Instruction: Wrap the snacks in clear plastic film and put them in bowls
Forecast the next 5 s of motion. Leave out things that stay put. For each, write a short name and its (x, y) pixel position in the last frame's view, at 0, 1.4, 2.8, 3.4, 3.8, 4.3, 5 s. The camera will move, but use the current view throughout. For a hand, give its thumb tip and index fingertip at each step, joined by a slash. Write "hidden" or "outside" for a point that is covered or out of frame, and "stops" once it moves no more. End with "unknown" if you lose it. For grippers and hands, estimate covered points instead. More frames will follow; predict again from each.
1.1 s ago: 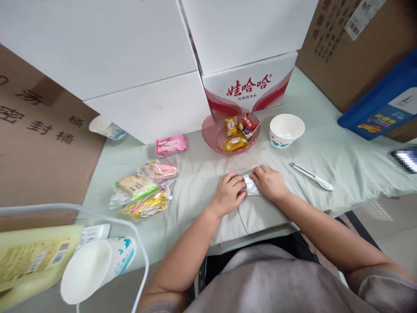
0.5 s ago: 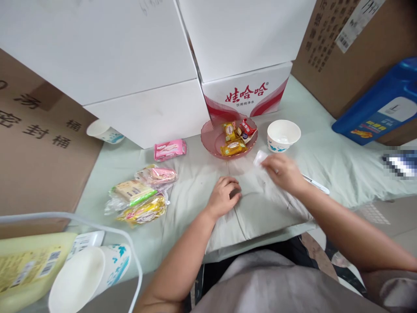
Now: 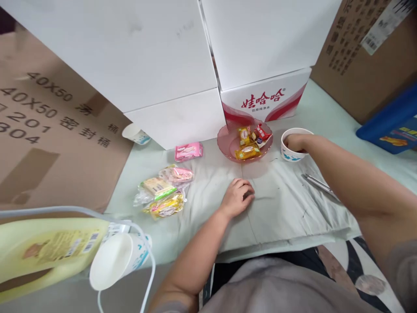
pink wafer packet: (188, 151) hidden (255, 190) (262, 202) (266, 196) (262, 188) (263, 178)
clear plastic film sheet: (188, 151) hidden (251, 192) (264, 203) (257, 211) (262, 211) (256, 199)
right hand: (286, 153)/(286, 154) (313, 189)/(312, 179) (267, 193)/(268, 179) (281, 207)/(276, 207) (290, 190)/(286, 185) (267, 198)/(263, 178) (268, 179)/(260, 168)

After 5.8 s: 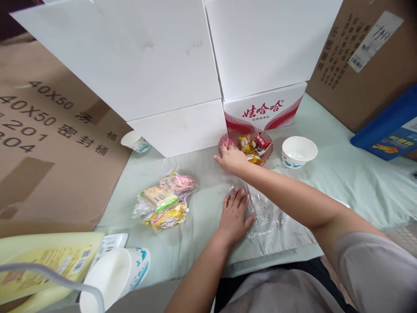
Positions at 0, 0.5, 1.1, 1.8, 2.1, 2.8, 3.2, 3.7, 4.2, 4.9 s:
clear plastic film sheet: (260, 207) (261, 215) (262, 216) (265, 226) (264, 233) (254, 225) (258, 225) (258, 222) (251, 216) (253, 213)
left hand: (253, 216)/(248, 196) (252, 214)/(246, 195) (235, 242)/(237, 241) (236, 237)/(235, 243) (234, 230)/(234, 236) (218, 215)/(216, 208) (229, 221)/(229, 213) (249, 238)/(247, 212) (229, 232)/(231, 225) (218, 225)/(220, 222)
right hand: (214, 155)/(222, 147) (260, 210)/(256, 194) (295, 247)/(285, 240) (295, 219)/(286, 218) (294, 213)/(286, 210) (283, 201)/(281, 198) (283, 201)/(282, 197) (279, 218)/(275, 202) (273, 232)/(266, 206) (299, 224)/(293, 224)

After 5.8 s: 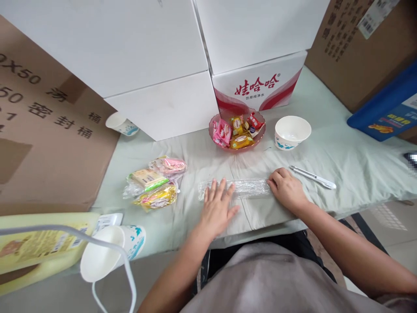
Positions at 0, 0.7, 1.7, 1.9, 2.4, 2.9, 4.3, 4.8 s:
clear plastic film sheet: (241, 188) (253, 204) (240, 189) (242, 186) (245, 185) (245, 185) (282, 131) hidden
left hand: (233, 202)/(231, 185) (263, 231)/(264, 209) (238, 194)/(240, 192) (238, 190)/(240, 180) (240, 191)/(244, 183) (235, 190)/(243, 173) (240, 189)/(238, 175) (243, 190)/(239, 176)
right hand: (270, 180)/(270, 181) (274, 220)/(259, 208) (240, 185)/(237, 170) (243, 183)/(245, 163) (251, 204)/(245, 200) (248, 179)/(246, 178) (284, 135)/(277, 135) (282, 140)/(282, 139)

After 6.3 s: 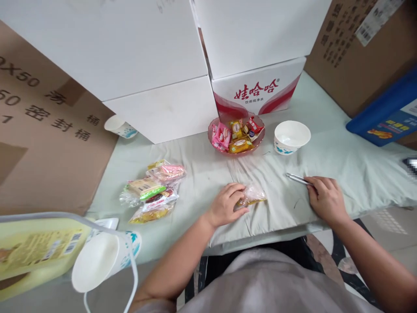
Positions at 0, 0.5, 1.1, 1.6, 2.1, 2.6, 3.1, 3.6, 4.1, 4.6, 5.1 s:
white utility knife: (302, 181) (259, 195) (311, 191) stops
yellow snack packet: (250, 197) (248, 199) (249, 198) (253, 192) (263, 187) (245, 182) (244, 180) (261, 168) (240, 136) stops
clear plastic film sheet: (251, 195) (248, 198) (249, 197) (245, 194) (253, 187) (242, 195) (249, 196) (248, 204) (245, 198) (241, 198) (247, 195)
left hand: (248, 207)/(245, 201) (237, 196)/(240, 187) (240, 198)/(242, 198) (218, 183)/(217, 183) (228, 189)/(231, 190) (209, 179)/(206, 178) (237, 198)/(240, 198) (238, 209)/(237, 181) (232, 195)/(233, 186) (231, 209)/(232, 201) (218, 231)/(225, 233)
right hand: (308, 185)/(303, 179) (273, 198)/(258, 192) (255, 201)/(252, 188) (271, 190)/(268, 188) (278, 180)/(275, 178) (295, 178)/(291, 173) (259, 187)/(256, 175) (260, 175)/(256, 157) (244, 170)/(237, 166) (253, 203)/(249, 188) (290, 224)/(284, 226)

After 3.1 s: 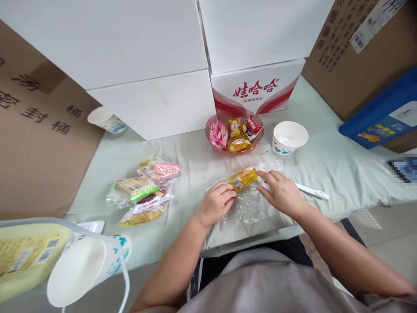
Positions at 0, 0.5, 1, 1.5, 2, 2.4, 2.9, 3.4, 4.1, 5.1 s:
yellow snack packet: (243, 179) (261, 167) (239, 134) stops
clear plastic film sheet: (248, 196) (246, 204) (243, 198) (240, 197) (245, 195) (245, 200) (237, 191) (238, 188) (234, 188) (239, 194)
left hand: (235, 198)/(239, 197) (236, 209)/(235, 181) (230, 195)/(231, 186) (230, 209)/(231, 201) (217, 233)/(223, 234) (210, 208)/(212, 210) (203, 186)/(206, 187) (236, 199)/(237, 186) (218, 213)/(211, 188) (201, 195)/(202, 192)
right hand: (258, 187)/(255, 175) (261, 174)/(257, 156) (243, 170)/(236, 165) (251, 203)/(248, 187) (289, 224)/(282, 225) (286, 199)/(279, 200) (265, 172)/(263, 171) (259, 170)/(263, 169) (264, 206)/(261, 181) (274, 185)/(271, 184)

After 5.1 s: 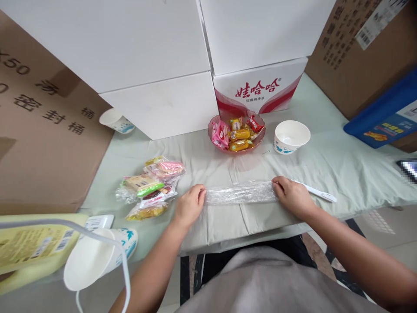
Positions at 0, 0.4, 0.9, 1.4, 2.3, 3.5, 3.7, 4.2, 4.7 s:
clear plastic film sheet: (240, 192) (241, 191) (264, 212) (256, 182) (254, 172) (254, 178) stops
left hand: (202, 192)/(204, 190) (210, 192)/(211, 186) (264, 218)/(262, 192) (256, 210)/(265, 202) (252, 203)/(260, 193) (249, 197)/(257, 193) (250, 196)/(256, 196) (249, 195)/(255, 194) (251, 203)/(250, 194)
right hand: (275, 184)/(272, 183) (270, 183)/(272, 179) (284, 238)/(272, 227) (278, 200)/(265, 184) (258, 159)/(258, 148) (254, 171)/(250, 165) (251, 165)/(250, 160) (252, 162)/(251, 159) (252, 205)/(248, 186)

